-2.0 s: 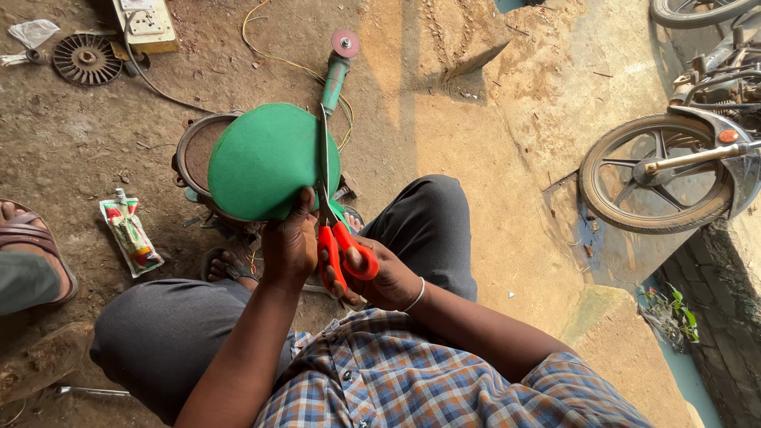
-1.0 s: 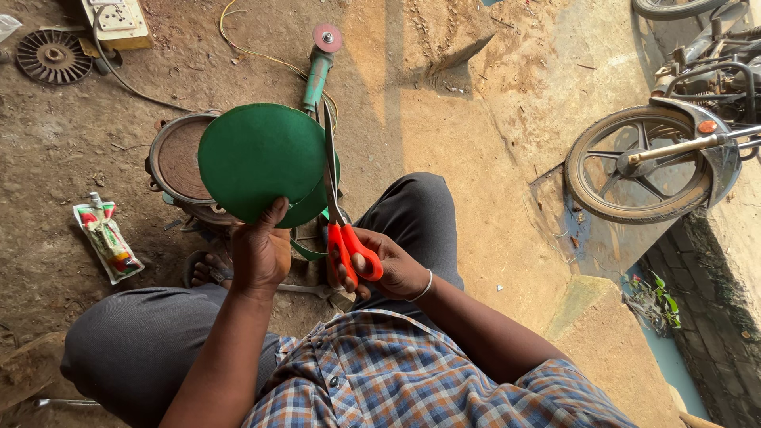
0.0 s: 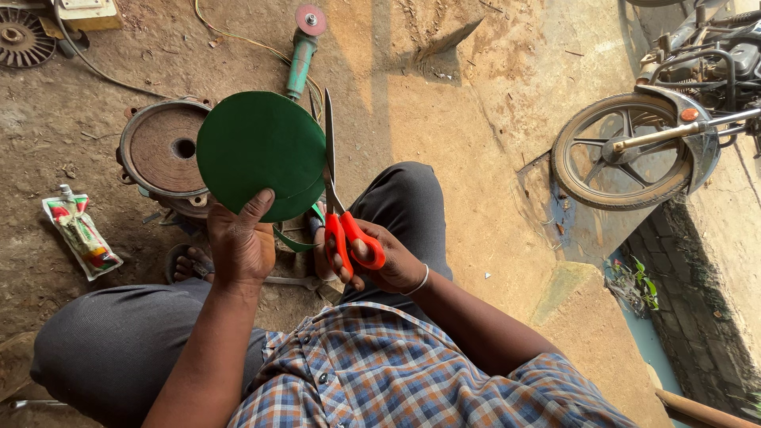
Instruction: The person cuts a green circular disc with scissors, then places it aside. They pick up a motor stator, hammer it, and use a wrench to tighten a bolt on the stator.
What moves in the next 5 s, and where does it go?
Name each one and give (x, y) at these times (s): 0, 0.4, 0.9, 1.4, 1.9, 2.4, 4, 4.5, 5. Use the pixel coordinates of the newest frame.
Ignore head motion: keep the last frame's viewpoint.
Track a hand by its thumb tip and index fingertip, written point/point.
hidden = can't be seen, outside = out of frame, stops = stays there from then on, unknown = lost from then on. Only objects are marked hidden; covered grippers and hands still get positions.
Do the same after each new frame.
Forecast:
green circular disc: (260, 156) (254, 155) (247, 161) (258, 162) (253, 160) (264, 173) (264, 171) (218, 191) (147, 225)
orange-handled scissors: (335, 208) (333, 216) (330, 224) (338, 214) (337, 222) (343, 214) (319, 228) (272, 259) (235, 266)
left hand: (267, 196)/(249, 176) (256, 197)/(229, 162) (258, 193)/(234, 165) (265, 199)/(238, 169) (253, 195)/(222, 164) (266, 202)/(238, 166) (285, 204)/(266, 204) (243, 226)/(229, 212) (173, 257)/(151, 224)
right hand: (358, 238)/(326, 238) (354, 254)/(325, 244) (351, 258)/(326, 251) (363, 245)/(336, 243) (361, 258)/(338, 252) (373, 247)/(346, 242) (312, 270)/(301, 279) (245, 313)/(241, 322) (262, 279)/(246, 287)

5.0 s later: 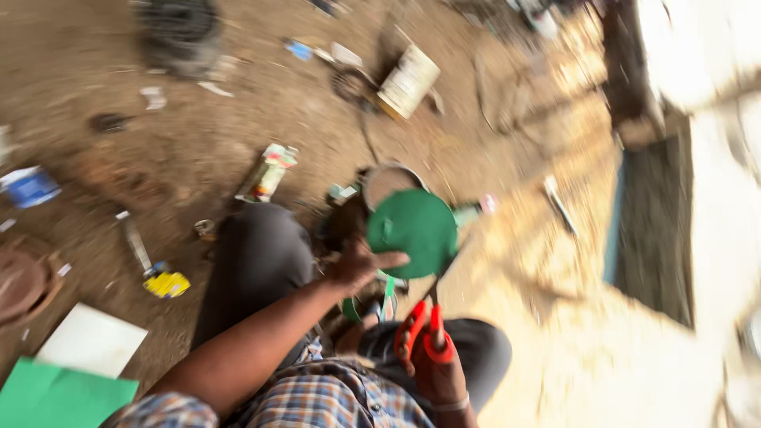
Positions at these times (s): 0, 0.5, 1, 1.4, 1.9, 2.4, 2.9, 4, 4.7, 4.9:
green circular disc: (413, 233) (441, 231) (440, 233) (443, 231) (440, 241) (441, 237) (442, 248) (438, 244) (438, 251) (436, 250)
orange-handled scissors: (430, 303) (461, 302) (464, 304) (464, 309) (466, 308) (464, 313) (471, 313) (462, 324) stops
left hand: (405, 261)/(409, 233) (430, 260)/(433, 245) (430, 263)/(432, 245) (430, 259)/(431, 240) (429, 264)/(431, 245) (426, 258)/(429, 241) (429, 266)/(431, 251) (423, 256)/(425, 242) stops
right hand: (448, 329)/(412, 320) (471, 333)/(441, 320) (475, 337)/(446, 325) (473, 344)/(446, 331) (476, 344)/(447, 332) (473, 348)/(447, 337) (480, 349)/(453, 335) (472, 360)/(447, 345) (476, 364)/(450, 352) (474, 365)/(450, 355)

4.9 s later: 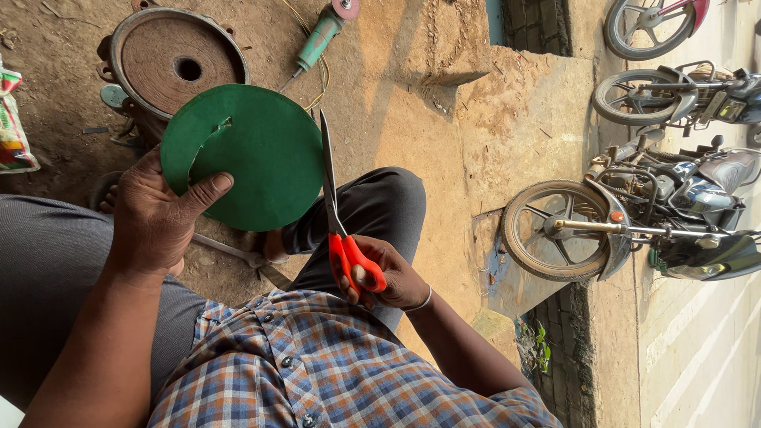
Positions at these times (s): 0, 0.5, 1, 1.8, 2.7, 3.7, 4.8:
green circular disc: (243, 157) (253, 171) (251, 167) (260, 182) (249, 181) (257, 199) (262, 215)
orange-handled scissors: (337, 229) (340, 222) (342, 229) (346, 232) (348, 243) (350, 245) (356, 248)
left hand: (224, 179)/(218, 154) (233, 190)/(231, 158) (226, 182)/(219, 149) (232, 193)/(207, 121) (218, 181)/(193, 122) (230, 193)/(218, 135) (243, 200)/(240, 157)
right hand: (362, 269)/(338, 261) (369, 264)/(343, 256) (368, 270)/(345, 262) (374, 273)/(348, 264) (370, 287)/(353, 276) (372, 286)/(355, 276) (381, 287)/(364, 277)

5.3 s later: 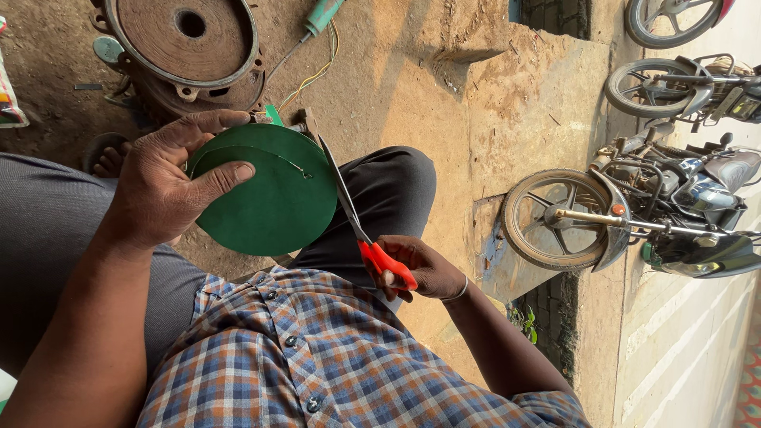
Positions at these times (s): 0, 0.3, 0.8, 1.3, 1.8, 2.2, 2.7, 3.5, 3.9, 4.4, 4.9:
green circular disc: (263, 190) (258, 188) (252, 188) (265, 203) (267, 204) (260, 206) (256, 210) (264, 221) (263, 223) (256, 224) (250, 228)
orange-handled scissors: (361, 235) (361, 239) (365, 243) (362, 239) (363, 240) (364, 245) (368, 247) (361, 247) (362, 251) (365, 255) (370, 259)
left hand: (246, 171)/(244, 124) (242, 167)/(239, 120) (239, 163)/(236, 121) (260, 180)/(263, 145) (263, 180)/(265, 144) (258, 179)/(260, 147) (252, 178)/(256, 150) (270, 189)/(275, 170) (270, 191)/(272, 172) (265, 191)/(268, 176) (264, 197)/(272, 179)
right hand: (385, 279)/(370, 268) (385, 280)/(371, 270) (387, 283)/(376, 275) (385, 284)/(368, 269) (386, 281)/(370, 271) (387, 284)/(373, 275) (390, 287)/(379, 275) (387, 290)/(371, 273) (389, 291)/(372, 276) (391, 295)/(378, 281) (394, 293)/(387, 285)

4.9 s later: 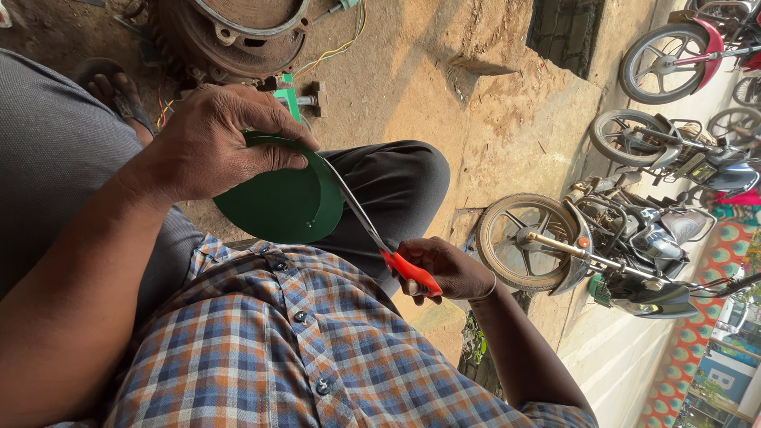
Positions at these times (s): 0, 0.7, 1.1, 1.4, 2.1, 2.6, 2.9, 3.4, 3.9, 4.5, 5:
green circular disc: (282, 195) (302, 196) (294, 203) (306, 198) (337, 201) (341, 197) (342, 189) (350, 184) (351, 180) (350, 185) (354, 170)
left hand: (303, 165)/(314, 147) (311, 182)/(321, 163) (315, 188)/(325, 168) (322, 172)/(324, 148) (338, 168)/(337, 147) (340, 166)/(338, 148) (340, 162)/(339, 146) (344, 168)/(347, 158) (342, 161)/(344, 151) (340, 157)/(344, 156) (336, 145)/(343, 144)
right hand: (404, 286)/(394, 276) (415, 288)/(394, 247) (419, 286)/(396, 243) (419, 281)/(393, 252) (417, 284)/(395, 265) (417, 285)/(400, 272) (417, 284)/(400, 271) (420, 286)/(401, 272) (418, 285)/(400, 272) (421, 285)/(401, 274) (424, 284)/(401, 267)

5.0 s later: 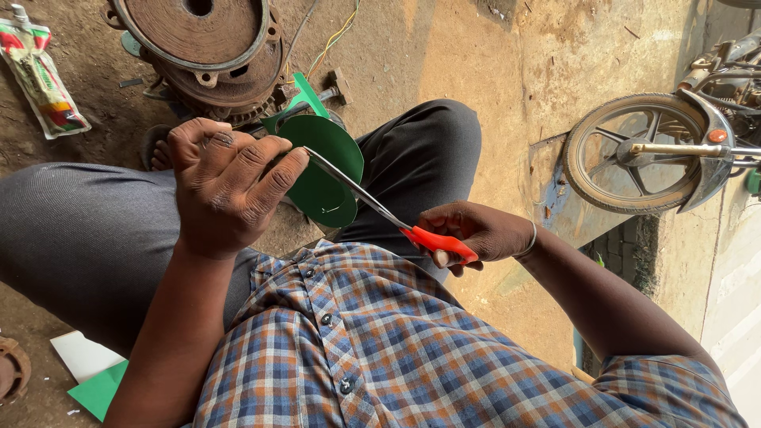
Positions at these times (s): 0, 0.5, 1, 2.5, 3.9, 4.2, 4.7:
green circular disc: (321, 174) (321, 188) (321, 191) (301, 182) (304, 114) (309, 112) (319, 193)
orange-handled scissors: (400, 225) (401, 228) (404, 231) (319, 200) (278, 227) (278, 227) hidden
left hand: (295, 156)/(302, 153) (296, 161)/(296, 160) (300, 172)/(295, 168) (281, 170)/(284, 154) (191, 115)/(203, 85) (270, 157)/(234, 109) (230, 128)/(213, 100)
right hand: (437, 264)/(418, 248) (434, 266)/(418, 252) (441, 268)/(427, 255) (328, 201)/(324, 191) (346, 113)/(342, 89) (342, 109)/(343, 82) (332, 165)/(309, 116)

